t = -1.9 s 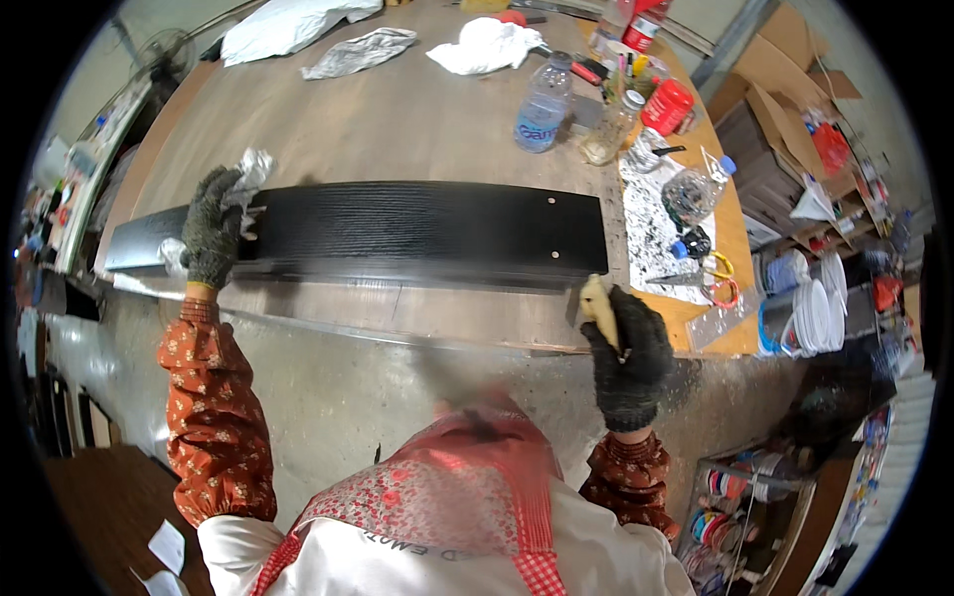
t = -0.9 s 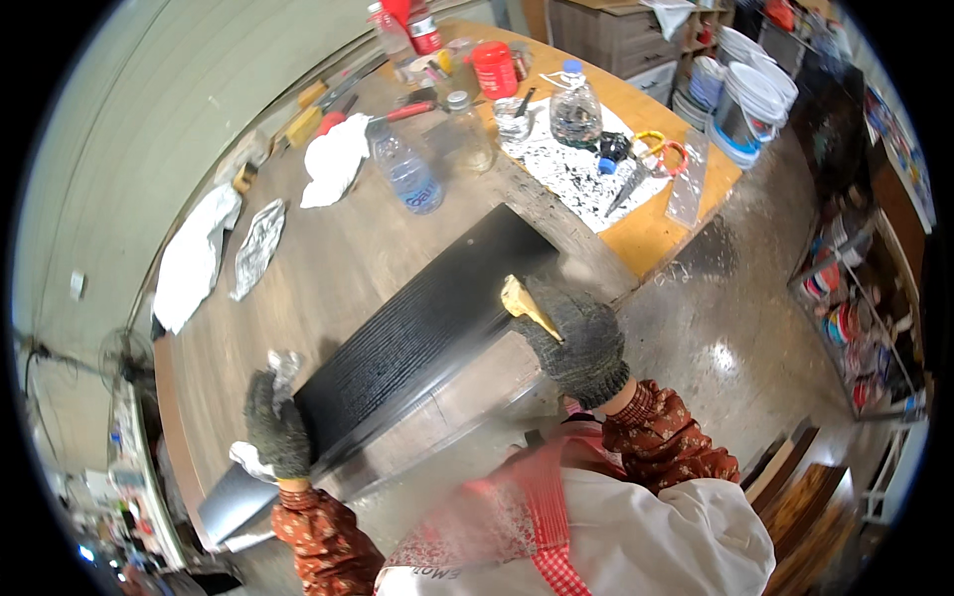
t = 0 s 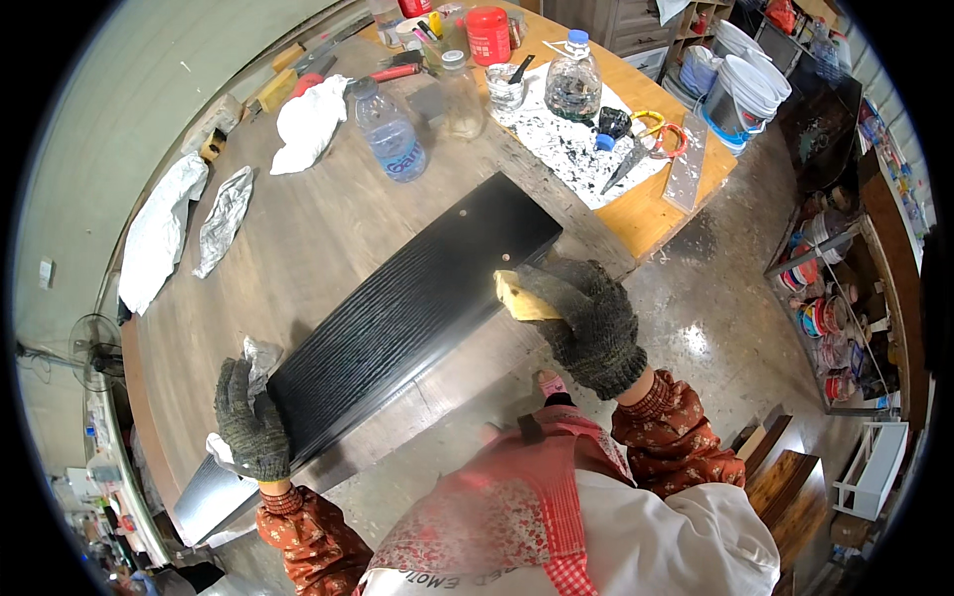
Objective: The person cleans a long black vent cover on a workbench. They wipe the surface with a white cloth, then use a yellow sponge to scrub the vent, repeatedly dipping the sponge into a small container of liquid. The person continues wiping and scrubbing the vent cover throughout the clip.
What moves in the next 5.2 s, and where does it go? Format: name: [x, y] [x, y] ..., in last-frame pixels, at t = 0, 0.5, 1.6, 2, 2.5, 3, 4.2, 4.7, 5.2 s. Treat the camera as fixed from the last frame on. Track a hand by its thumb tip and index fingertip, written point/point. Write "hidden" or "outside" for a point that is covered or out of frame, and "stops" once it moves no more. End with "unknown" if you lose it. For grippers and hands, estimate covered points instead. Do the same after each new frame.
yellow sponge: [522, 298] [544, 268] [507, 298] [529, 279] [480, 325] [388, 429] [455, 329] [592, 228] [369, 413]
left hand: [257, 398]/[241, 365] [254, 399]/[237, 366] [253, 397]/[235, 366] [254, 397]/[237, 365] [257, 392]/[240, 362] [258, 390]/[242, 363] [256, 397]/[239, 364] [256, 400]/[239, 366] [255, 425]/[242, 393]
right hand: [538, 311]/[526, 270] [555, 283]/[550, 249] [502, 337]/[499, 289] [512, 319]/[510, 278] [470, 361]/[464, 324] [414, 432]/[402, 401] [491, 335]/[478, 288] [582, 244]/[594, 212] [386, 429]/[370, 391]

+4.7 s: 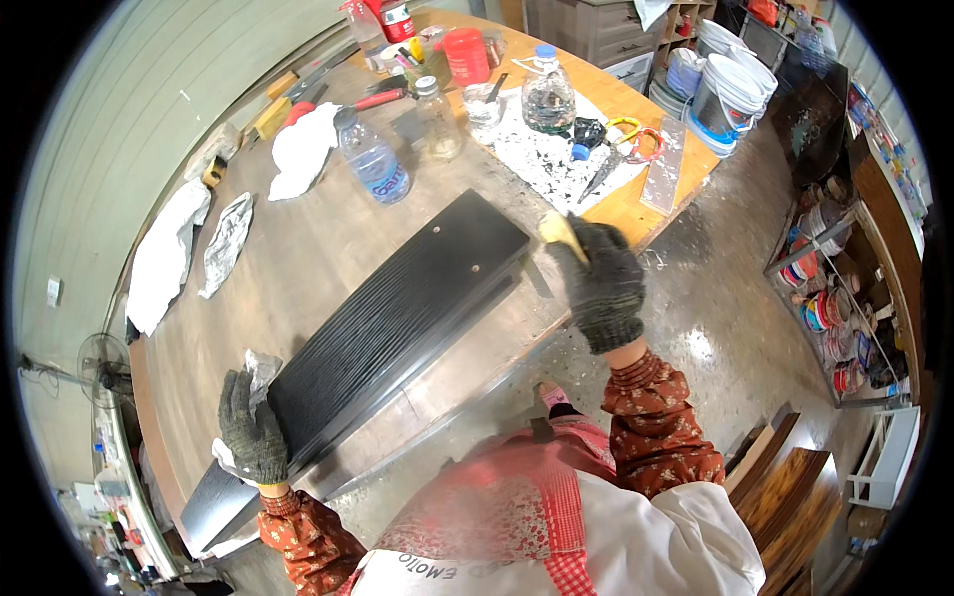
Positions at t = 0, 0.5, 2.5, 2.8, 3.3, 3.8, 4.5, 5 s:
crumpled white cloth: [259, 380] [258, 396] [172, 534] [192, 557] [205, 565] [190, 544] [161, 535] [187, 502]
yellow sponge: [560, 234] [359, 416] [233, 550] [245, 530] [237, 514] [216, 556] [235, 570] [283, 578]
left hand: [257, 407]/[241, 375] [257, 431]/[244, 400] [182, 552]/[167, 539] [199, 572]/[185, 560] [213, 581]/[198, 570] [192, 553]/[181, 542] [163, 553]/[145, 526] [195, 514]/[173, 501]
right hand: [552, 250]/[562, 218] [375, 432]/[359, 395] [245, 553]/[223, 538] [250, 536]/[239, 524] [238, 521]/[236, 507] [226, 565]/[210, 551] [238, 574]/[233, 568] [285, 579]/[280, 577]

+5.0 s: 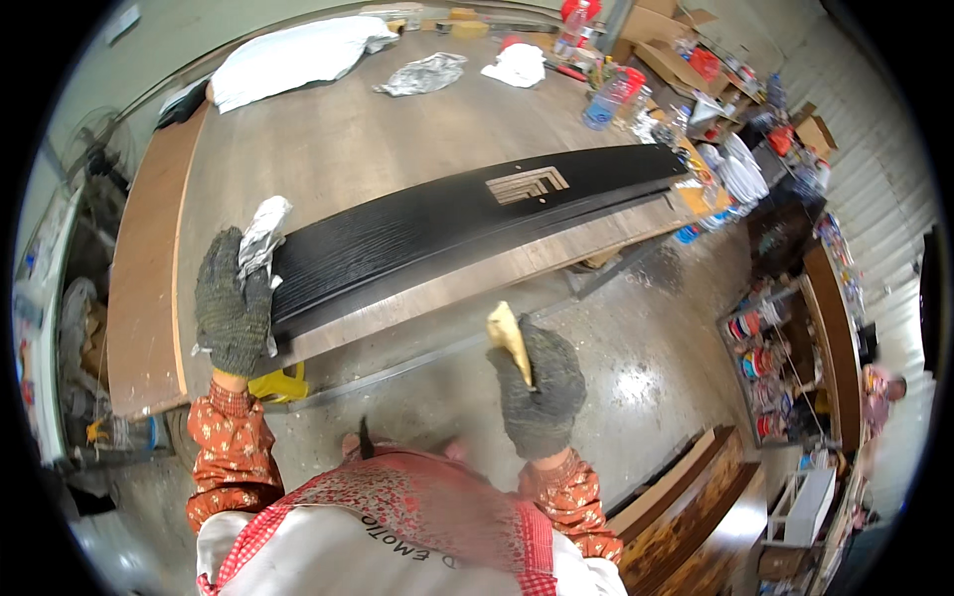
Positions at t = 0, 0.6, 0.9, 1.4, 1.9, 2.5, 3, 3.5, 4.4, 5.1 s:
crumpled white cloth: [261, 246] [256, 255] [255, 251] [241, 254] [514, 182] [598, 176] [400, 215] [635, 167] [648, 148] [360, 269]
yellow sponge: [508, 337] [488, 257] [399, 267] [471, 239] [659, 218] [689, 235] [589, 203] [681, 179] hidden hidden
left hand: [253, 274]/[232, 235] [254, 281]/[227, 246] [251, 281]/[226, 245] [230, 286]/[210, 254] [504, 208]/[504, 171] [586, 193]/[580, 160] [397, 231]/[372, 202] [635, 188]/[634, 162] [637, 171]/[643, 141] [389, 293]/[344, 305]
right hand: [494, 349]/[517, 327] [480, 274]/[486, 236] [423, 286]/[419, 235] [497, 260]/[491, 213] [658, 229]/[667, 209] [684, 241]/[691, 230] [602, 224]/[597, 188] [681, 191]/[687, 172] [634, 154]/[622, 134] [639, 152]/[628, 138]

